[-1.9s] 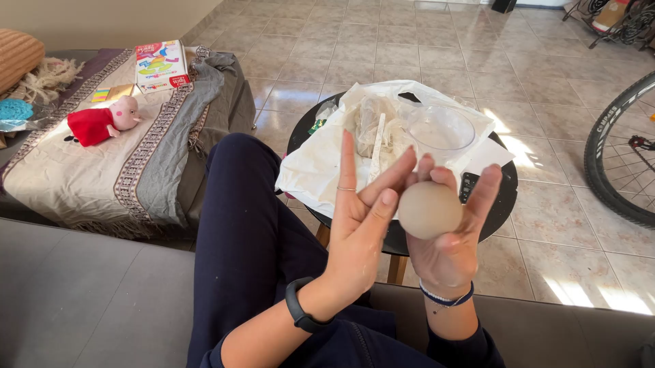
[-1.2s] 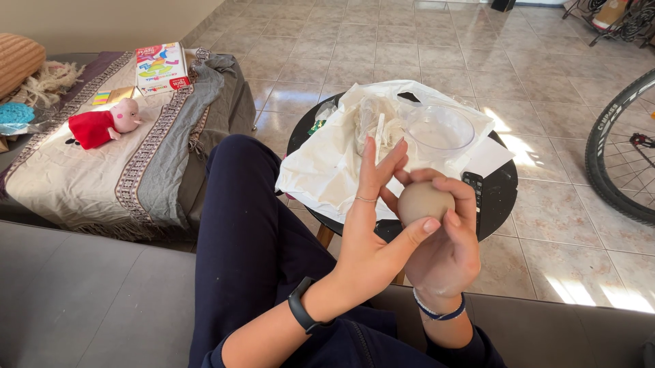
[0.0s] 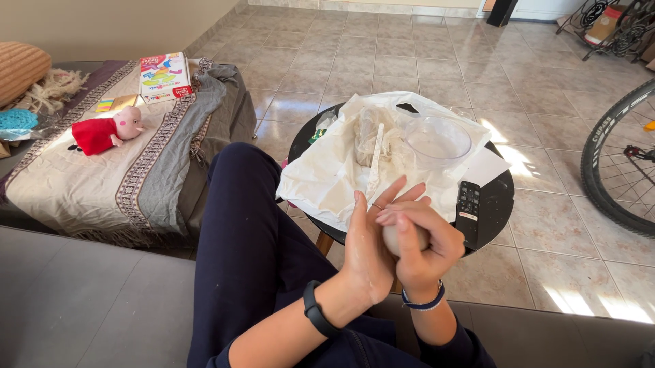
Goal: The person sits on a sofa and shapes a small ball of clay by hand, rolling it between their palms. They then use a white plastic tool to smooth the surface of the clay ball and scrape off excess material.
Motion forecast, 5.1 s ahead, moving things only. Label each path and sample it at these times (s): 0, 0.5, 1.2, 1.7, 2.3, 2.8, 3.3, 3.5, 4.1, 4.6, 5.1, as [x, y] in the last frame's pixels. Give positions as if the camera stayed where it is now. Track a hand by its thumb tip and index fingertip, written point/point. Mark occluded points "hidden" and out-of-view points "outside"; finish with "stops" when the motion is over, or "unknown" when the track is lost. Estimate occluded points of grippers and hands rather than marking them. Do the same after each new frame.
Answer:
grey-beige clay ball: [405, 236] [375, 228] [400, 251] [399, 235] [398, 262] [378, 265] [380, 262] [403, 261] [426, 288] [399, 252] [384, 222]
left hand: [354, 192]/[406, 176] [338, 185]/[382, 178] [400, 318]/[454, 247] [300, 233]/[301, 161] [371, 270]/[411, 205] [338, 247]/[358, 172] [390, 276]/[408, 205] [394, 261]/[380, 170] [413, 311]/[452, 245] [332, 261]/[361, 198] [350, 194]/[390, 187]
right hand: [404, 213]/[398, 211] [368, 249]/[359, 220] [416, 254]/[395, 197] [417, 204]/[403, 217] [473, 242]/[445, 170] [461, 306]/[469, 214] [442, 283]/[468, 212] [552, 293]/[546, 199] [588, 303]/[594, 227] [418, 211]/[407, 221] [482, 215]/[405, 193]

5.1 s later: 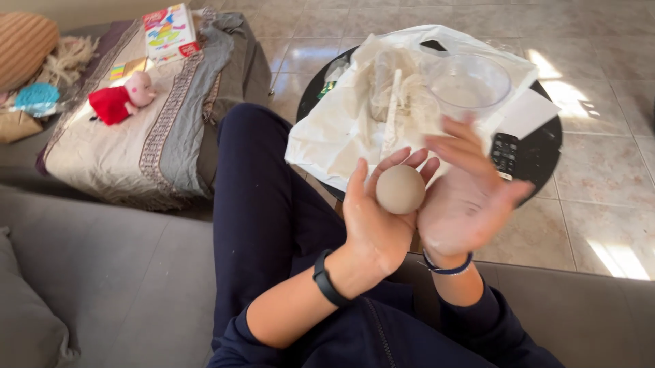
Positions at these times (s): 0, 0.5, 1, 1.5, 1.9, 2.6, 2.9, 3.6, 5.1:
grey-beige clay ball: [400, 189] [416, 211] [437, 212] [401, 198] [409, 226] [648, 245] [425, 220] [413, 243] [434, 203]
left hand: [362, 160]/[407, 150] [449, 236]/[463, 177] [371, 156]/[420, 144] [377, 154]/[412, 152] [393, 221]/[431, 191] [398, 170]/[450, 165] [391, 173]/[435, 178] [383, 231]/[415, 195] [350, 214]/[401, 109]
right hand: [516, 186]/[423, 158] [448, 169]/[402, 144] [466, 172]/[447, 186] [565, 221]/[546, 201] [410, 204]/[395, 181] outside [569, 255]/[552, 170] [422, 203]/[393, 201] [456, 174]/[418, 165]

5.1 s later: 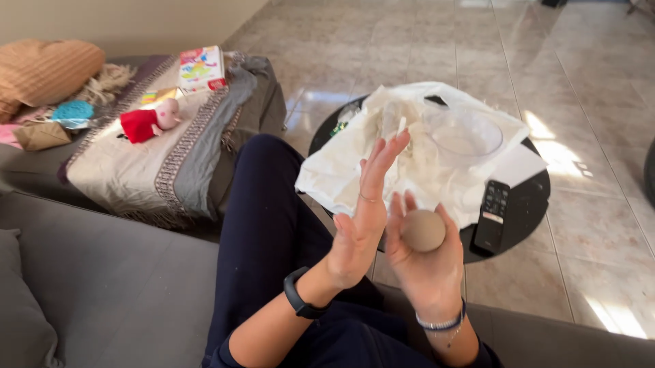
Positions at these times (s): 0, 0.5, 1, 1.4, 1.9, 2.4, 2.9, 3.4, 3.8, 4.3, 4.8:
grey-beige clay ball: [423, 231] [481, 232] [364, 206] [390, 228] [587, 258] [394, 230] [369, 224] [407, 246] [578, 283] [397, 237] [383, 254]
left hand: [342, 219]/[392, 140] [373, 189]/[419, 182] [312, 164]/[359, 156] [329, 212]/[393, 180] [348, 175]/[391, 167] [361, 191]/[401, 194] [314, 194]/[376, 205] [328, 221]/[392, 204] [371, 197]/[420, 199] [358, 184]/[395, 200] [376, 308]/[423, 229]
right hand: [444, 206]/[409, 194] [523, 235]/[500, 192] [466, 210]/[431, 188] [400, 212]/[379, 202] [630, 271]/[609, 239] [468, 230]/[441, 199] [407, 213]/[390, 204] [410, 227]/[398, 224] [624, 284]/[597, 257] [548, 260]/[500, 213] [405, 234]/[375, 220]

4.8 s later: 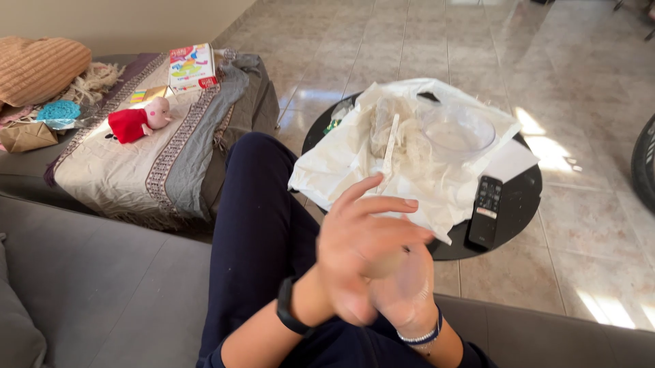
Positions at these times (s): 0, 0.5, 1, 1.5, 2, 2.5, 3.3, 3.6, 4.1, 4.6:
grey-beige clay ball: [379, 258] [480, 246] [397, 235] [355, 266] [437, 234] [385, 219] [397, 211] [441, 171] [356, 196] [411, 175]
left hand: [372, 315]/[420, 232] [315, 199]/[380, 196] [363, 203]/[400, 208] [325, 250]/[376, 253] [342, 253]/[395, 203] [346, 182]/[391, 177] [307, 251]/[318, 147] [338, 172]/[368, 155] [278, 168]/[321, 112] [287, 178]/[322, 137]
right hand: [401, 234]/[371, 221] [515, 219]/[497, 223] [473, 252]/[435, 186] [423, 219]/[391, 209] [451, 198]/[441, 201] [482, 202]/[417, 143] [407, 175]/[401, 184] [509, 133]/[434, 124] [434, 189]/[405, 176] [441, 140]/[420, 151]

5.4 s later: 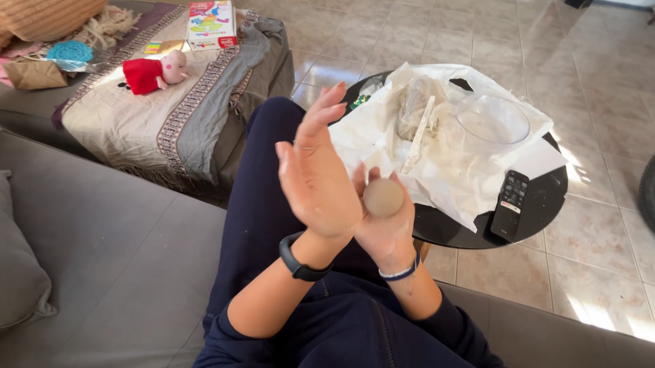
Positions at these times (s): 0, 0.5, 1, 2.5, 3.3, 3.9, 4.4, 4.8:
grey-beige clay ball: [383, 197] [387, 182] [384, 204] [411, 170] [397, 216] [383, 190] [397, 227] [403, 217]
left hand: [282, 147]/[346, 115] [349, 151]/[397, 131] [284, 151]/[345, 119] [306, 137]/[339, 123] [309, 185]/[379, 151] [345, 152]/[395, 136] [336, 202]/[408, 186] [358, 178]/[403, 165]
right hand: [400, 171]/[370, 154] [454, 118]/[410, 104] [407, 178]/[368, 160] [454, 134]/[421, 144] [409, 189]/[395, 190] [534, 158]/[509, 155] [412, 196]/[400, 193] [502, 167]/[466, 144]

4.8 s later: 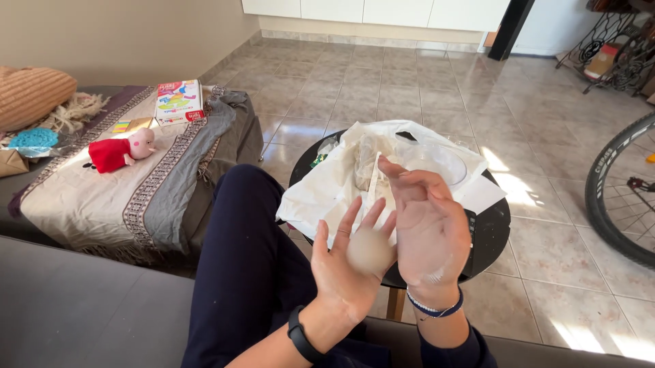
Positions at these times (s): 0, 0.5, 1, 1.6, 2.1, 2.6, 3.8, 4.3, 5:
grey-beige clay ball: [369, 251] [359, 247] [360, 237] [375, 246] [364, 246] [379, 251] [373, 260] [410, 239] [427, 260]
left hand: [321, 221]/[361, 202] [261, 213]/[312, 197] [312, 219]/[345, 197] [260, 215]/[299, 177] [323, 211]/[365, 188] [271, 216]/[316, 172] [336, 214]/[386, 195] [386, 232]/[396, 184] [426, 298]/[427, 225]
right hand: [436, 195]/[403, 179] [373, 225]/[348, 212] [434, 176]/[397, 153] [386, 219]/[370, 215] [466, 155]/[423, 143] [386, 216]/[370, 211] [363, 293]/[376, 232] [422, 262]/[417, 210] [471, 307]/[453, 239]

